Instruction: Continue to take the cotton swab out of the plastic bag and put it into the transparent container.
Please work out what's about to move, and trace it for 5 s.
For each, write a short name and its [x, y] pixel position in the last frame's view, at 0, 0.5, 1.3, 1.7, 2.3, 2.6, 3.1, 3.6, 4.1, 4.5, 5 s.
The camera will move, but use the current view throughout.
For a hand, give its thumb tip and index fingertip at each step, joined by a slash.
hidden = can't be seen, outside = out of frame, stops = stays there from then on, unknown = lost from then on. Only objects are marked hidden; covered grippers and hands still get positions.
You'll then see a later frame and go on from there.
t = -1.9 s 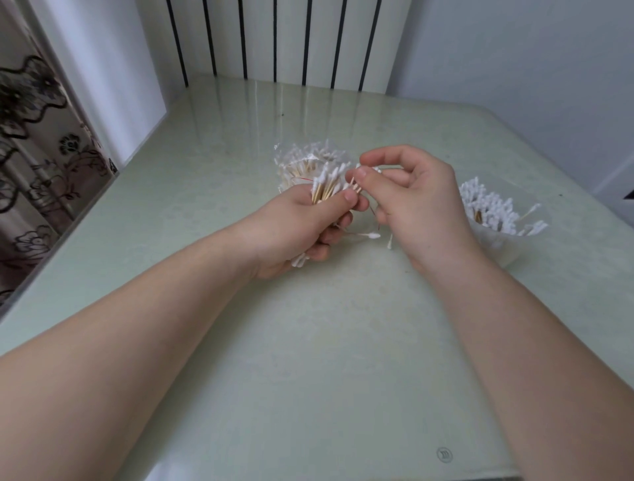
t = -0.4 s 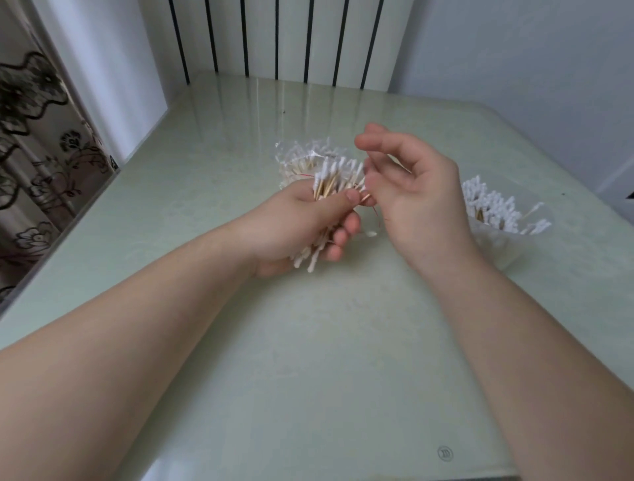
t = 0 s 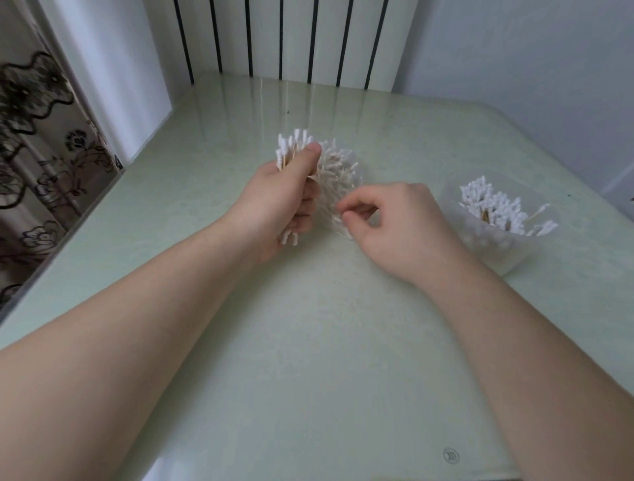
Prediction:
large bundle of cotton swabs: [292, 159] [308, 167] [298, 164] [290, 160] [283, 154] [272, 152] [283, 154] [306, 162] [298, 152] [283, 144] [286, 149]
small bunch of cotton swabs: hidden [342, 219] [351, 207] [351, 177] [344, 190] [357, 182] [353, 174] [347, 179] [359, 176] hidden hidden
left hand: [317, 144]/[303, 170] [323, 162]/[322, 197] [310, 156]/[313, 185] [317, 140]/[314, 175] [306, 143]/[312, 167] [293, 138]/[299, 162] [302, 147]/[317, 166] [335, 156]/[330, 180] [325, 147]/[325, 167] [306, 131]/[314, 159] [308, 142]/[316, 160]
right hand: [346, 211]/[335, 205] [348, 221]/[338, 218] [355, 208]/[364, 219] [362, 184]/[363, 202] [346, 195]/[346, 208] [363, 187]/[369, 204] [361, 181]/[358, 196] [343, 188]/[340, 203] [354, 182]/[343, 192] [362, 207]/[326, 190] [342, 188]/[336, 184]

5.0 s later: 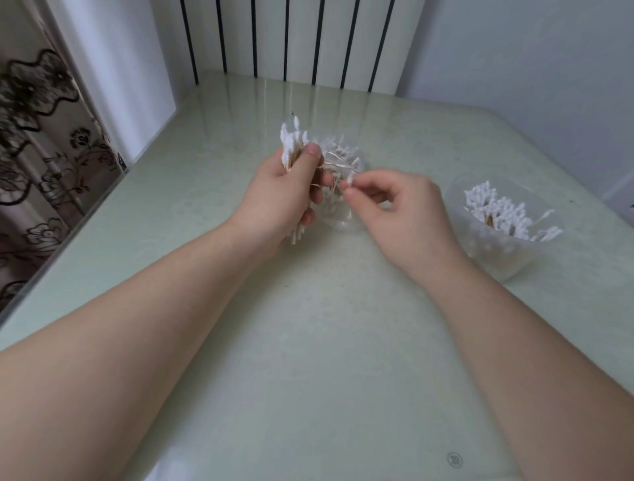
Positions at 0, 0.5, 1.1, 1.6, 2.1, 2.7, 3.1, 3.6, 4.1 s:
large bundle of cotton swabs: [293, 151] [330, 176] [319, 205] [322, 205] [334, 207] [329, 205] [338, 203] stops
left hand: [315, 144]/[322, 162] [356, 176]/[364, 197] [352, 169]/[354, 199] [349, 165]/[342, 198] [369, 191]/[366, 209] [363, 183]/[361, 203] [373, 199]/[375, 211] [367, 213]/[372, 218] [371, 209]/[374, 217]
right hand: [348, 190]/[342, 186] [361, 172]/[364, 148] [308, 269]/[337, 143] [302, 277]/[327, 144] [319, 270]/[331, 144] [326, 248]/[332, 150] [315, 270]/[334, 142] [316, 251]/[324, 167] [318, 260]/[318, 168]

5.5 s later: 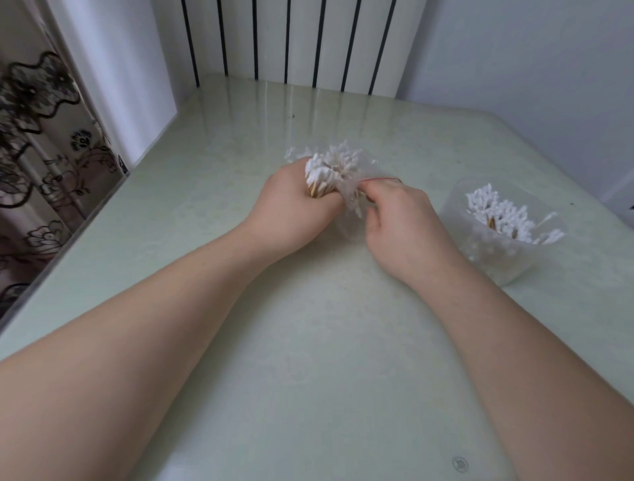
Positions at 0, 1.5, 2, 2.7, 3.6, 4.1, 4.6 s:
large bundle of cotton swabs: [320, 181] [246, 139] [261, 145] [251, 156] [327, 180] [295, 166] [317, 172]
clear plastic bag of cotton swabs: [349, 178] [330, 183] [334, 186] [337, 193] [362, 194] [347, 197] [356, 192]
small bunch of cotton swabs: hidden hidden hidden hidden hidden [375, 188] [385, 177]
left hand: [333, 198]/[329, 201] [282, 131]/[284, 138] [295, 137]/[296, 144] [271, 154]/[278, 155] [357, 187]/[332, 189] [306, 183]/[299, 183] [334, 169]/[328, 183]
right hand: [377, 211]/[353, 191] [334, 220]/[345, 176] [336, 220]/[351, 188] [366, 204]/[361, 187] [365, 195]/[357, 187] [372, 189]/[367, 187] [385, 172]/[376, 171]

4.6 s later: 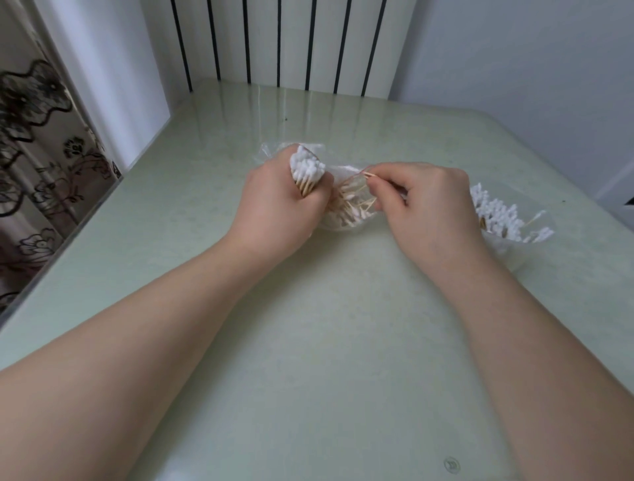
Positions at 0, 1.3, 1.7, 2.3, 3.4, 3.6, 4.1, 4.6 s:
large bundle of cotton swabs: [306, 175] [311, 184] [318, 193] [306, 180] [309, 180] [298, 173] [325, 199] [319, 195]
clear plastic bag of cotton swabs: [345, 194] [309, 158] stops
left hand: [324, 171]/[318, 185] [347, 195]/[360, 190] [346, 205]/[351, 182] [332, 180]/[342, 203] [340, 174]/[339, 196] [329, 165]/[338, 192] [360, 201]/[353, 213] [359, 191]/[348, 202]
right hand: [374, 174]/[365, 173] [369, 175]/[361, 166] [375, 163]/[368, 152] [373, 167]/[365, 161] [344, 206]/[347, 142] [329, 228]/[338, 150] [320, 252]/[326, 166] [314, 272]/[324, 163]

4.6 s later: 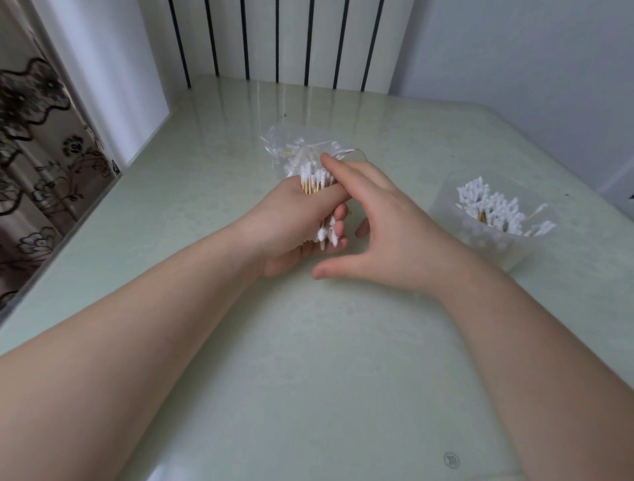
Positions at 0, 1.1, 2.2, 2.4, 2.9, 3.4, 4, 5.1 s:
large bundle of cotton swabs: [318, 190] [320, 200] [304, 178] [308, 183] [311, 178] [295, 165] [295, 174] [293, 167]
clear plastic bag of cotton swabs: [305, 155] [305, 155] [322, 161] [331, 166] [340, 170] [336, 176] [332, 176] [302, 148]
small bunch of cotton swabs: hidden hidden hidden hidden hidden [356, 193] [373, 178] [363, 154]
left hand: [358, 186]/[347, 196] [357, 190]/[347, 204] [315, 177]/[298, 192] [327, 188]/[310, 197] [331, 184]/[341, 174] [316, 162]/[315, 133] [300, 191]/[305, 181] [342, 152]/[340, 166]
right hand: [313, 267]/[322, 158] [309, 257]/[318, 164] [342, 207]/[331, 186] [342, 219]/[330, 198] [341, 198]/[335, 198] [357, 196]/[355, 201] [373, 188]/[365, 184] [365, 169]/[364, 153]

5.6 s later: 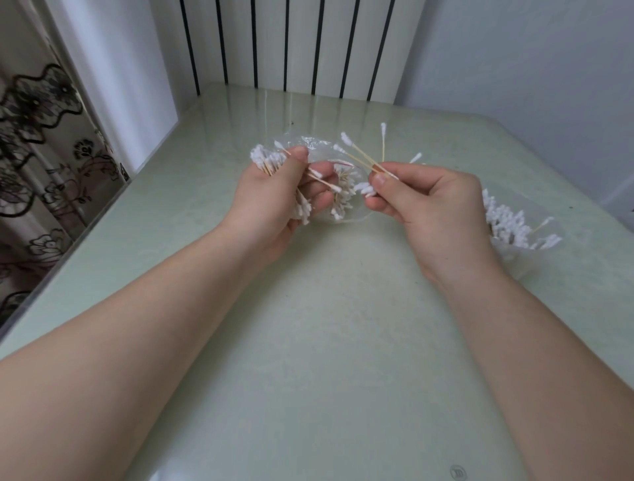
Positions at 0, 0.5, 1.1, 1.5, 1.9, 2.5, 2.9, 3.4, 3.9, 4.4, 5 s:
large bundle of cotton swabs: [277, 171] [274, 154] [324, 199] [313, 183] [326, 194] [321, 191] [335, 209] [333, 209] [325, 215] [328, 215] [288, 176]
small bunch of cotton swabs: [376, 167] [367, 188] [389, 170] [371, 196] [352, 213] hidden hidden hidden hidden hidden hidden
left hand: [303, 149]/[314, 159] [323, 143]/[298, 165] [349, 196]/[342, 209] [364, 184]/[356, 196] [360, 201]/[351, 217] [351, 190]/[350, 206] [367, 218]/[366, 226] [368, 204]/[363, 220] [360, 197]/[363, 205] [366, 203]/[359, 218] [311, 141]/[318, 169]
right hand: [376, 179]/[377, 165] [365, 197]/[358, 188] [383, 184]/[380, 163] [360, 208]/[390, 199] [346, 225]/[371, 209] [319, 251]/[357, 139] [328, 252]/[336, 162] [319, 267]/[332, 165] [309, 286]/[324, 163] [323, 262]/[331, 169] [345, 220]/[345, 188]

